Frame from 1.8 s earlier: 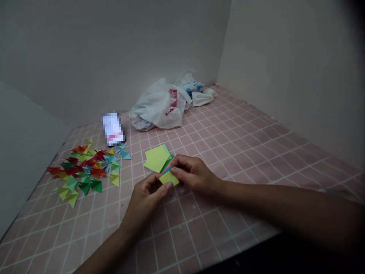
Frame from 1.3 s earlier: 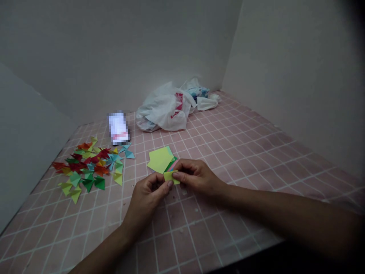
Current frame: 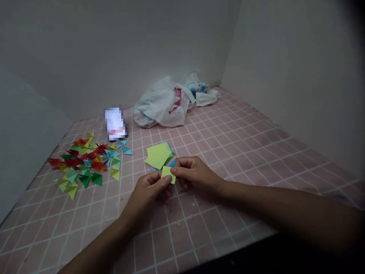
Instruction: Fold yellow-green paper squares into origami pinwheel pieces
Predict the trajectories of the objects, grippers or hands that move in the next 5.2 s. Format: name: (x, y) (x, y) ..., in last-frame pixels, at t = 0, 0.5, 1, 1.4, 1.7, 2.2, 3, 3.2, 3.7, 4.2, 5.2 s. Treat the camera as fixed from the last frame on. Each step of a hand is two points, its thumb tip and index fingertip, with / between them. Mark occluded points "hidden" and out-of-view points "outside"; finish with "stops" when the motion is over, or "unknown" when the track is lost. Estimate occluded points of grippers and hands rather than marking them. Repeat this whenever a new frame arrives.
yellow-green folded origami paper: (168, 174) (166, 172) (165, 171) (164, 182) (166, 177) (168, 173) (167, 170) (170, 172) (168, 180) (169, 177) (170, 182)
left hand: (173, 175)/(170, 186) (172, 176)/(165, 186) (162, 170)/(160, 181) (164, 172)/(163, 184) (167, 172)/(165, 180) (166, 173)/(161, 185) (164, 172)/(159, 182) (168, 176)/(163, 185) (166, 173)/(163, 187) (165, 174)/(165, 183) (173, 179)/(166, 187)
right hand: (169, 170)/(178, 177) (170, 168)/(177, 176) (169, 170)/(174, 177) (168, 180)/(171, 187) (169, 174)/(174, 181) (170, 168)/(175, 174) (171, 160)/(175, 167) (168, 170)/(174, 178) (167, 177)/(175, 185) (169, 173)/(170, 180) (167, 178)/(173, 182)

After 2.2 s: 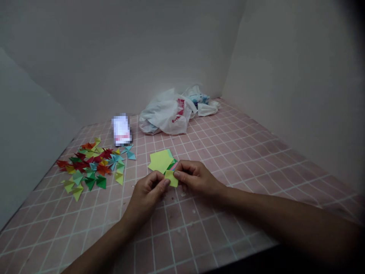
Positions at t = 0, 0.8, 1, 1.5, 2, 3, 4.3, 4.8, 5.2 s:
yellow-green folded origami paper: (171, 178) (170, 175) (172, 177) (170, 185) (172, 182) (172, 187) (167, 173) (167, 177) (169, 182)
left hand: (169, 179)/(164, 190) (167, 177)/(162, 187) (170, 181)/(166, 190) (168, 179)/(166, 192) (168, 179)/(167, 188) (175, 184)/(168, 192) (169, 177)/(167, 183) (164, 176)/(163, 184) (171, 181)/(168, 182)
right hand: (173, 173)/(177, 180) (174, 166)/(177, 173) (171, 175)/(176, 183) (169, 182)/(177, 190) (172, 178)/(173, 185) (170, 183)/(175, 188) (170, 181)/(174, 187) (171, 179)/(176, 185) (169, 185)/(176, 191)

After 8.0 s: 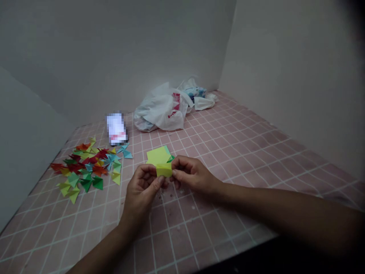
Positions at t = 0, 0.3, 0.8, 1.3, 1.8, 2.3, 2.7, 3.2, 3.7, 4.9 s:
left hand: (164, 176)/(157, 171) (164, 176)/(160, 175) (164, 178)/(157, 175) (164, 178)/(158, 176) (164, 177)/(160, 173) (164, 177)/(159, 168) (164, 177)/(159, 170) (164, 177)/(158, 168) (165, 177)/(165, 178) (166, 181)/(168, 181)
right hand: (170, 174)/(174, 174) (168, 178)/(168, 176) (172, 182)/(171, 181) (171, 179)/(172, 179) (171, 176)/(174, 177) (170, 174)/(173, 173) (170, 174)/(174, 173) (170, 173)/(173, 173) (169, 177)/(173, 177) (170, 180)/(171, 185)

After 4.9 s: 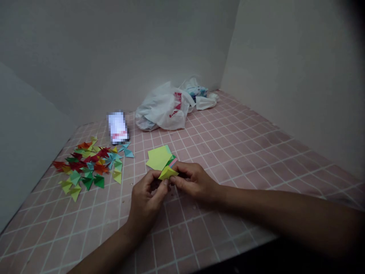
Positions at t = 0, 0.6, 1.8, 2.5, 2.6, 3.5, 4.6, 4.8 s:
yellow-green folded origami paper: (167, 173) (168, 174) (165, 174) (164, 175) (164, 175) (167, 183) (168, 174) (168, 172)
left hand: (167, 180)/(168, 180) (167, 178)/(170, 183) (169, 178)/(166, 173) (168, 178)/(166, 179) (168, 177)/(167, 180) (164, 176)/(165, 186) (163, 173)/(166, 185) (158, 169)/(165, 175)
right hand: (171, 180)/(172, 185) (172, 179)/(177, 185) (170, 178)/(172, 180) (170, 178)/(173, 182) (170, 179)/(174, 183) (168, 183)/(175, 186) (171, 173)/(178, 179) (171, 169)/(178, 176)

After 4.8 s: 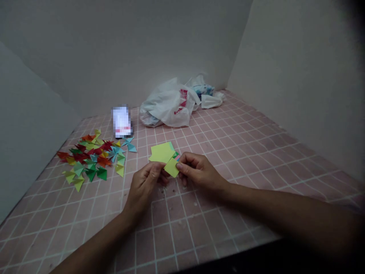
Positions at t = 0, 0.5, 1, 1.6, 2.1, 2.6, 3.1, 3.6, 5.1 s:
yellow-green folded origami paper: (172, 167) (172, 169) (176, 173) (172, 167) (170, 171) (172, 175) stops
left hand: (161, 163)/(168, 170) (173, 174)/(171, 180) (178, 179)/(175, 189) (171, 171)/(169, 178) (172, 171)/(168, 173) (171, 173)/(171, 178) (168, 171)/(169, 177) (167, 169)/(168, 174) (171, 169)/(170, 175)
right hand: (175, 165)/(182, 172) (172, 168)/(178, 171) (175, 167)/(183, 174) (171, 172)/(175, 174) (173, 171)/(178, 167) (176, 172)/(177, 171) (176, 172)/(175, 175) (176, 172)/(176, 178) (172, 173)/(176, 170)

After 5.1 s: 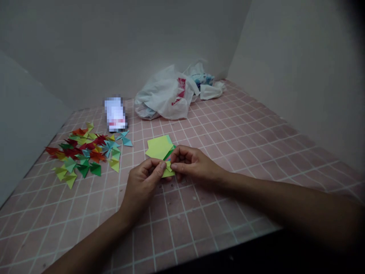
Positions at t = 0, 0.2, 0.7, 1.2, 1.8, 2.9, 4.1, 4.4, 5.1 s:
yellow-green folded origami paper: (168, 169) (168, 170) (169, 170) (169, 170) (168, 169) (170, 172) (166, 160) (166, 165) (172, 163)
left hand: (168, 164)/(168, 170) (169, 163)/(168, 169) (171, 164)/(170, 170) (170, 164)/(168, 170) (169, 165)/(169, 168) (169, 165)/(168, 171) (173, 168)/(171, 170) (173, 171)/(171, 174) (170, 163)/(169, 165)
right hand: (169, 168)/(174, 164) (170, 169)/(173, 165) (172, 170)/(173, 167) (170, 170)/(172, 166) (169, 165)/(175, 169) (167, 166)/(174, 170) (170, 163)/(176, 166) (169, 168)/(175, 166) (171, 160)/(177, 160)

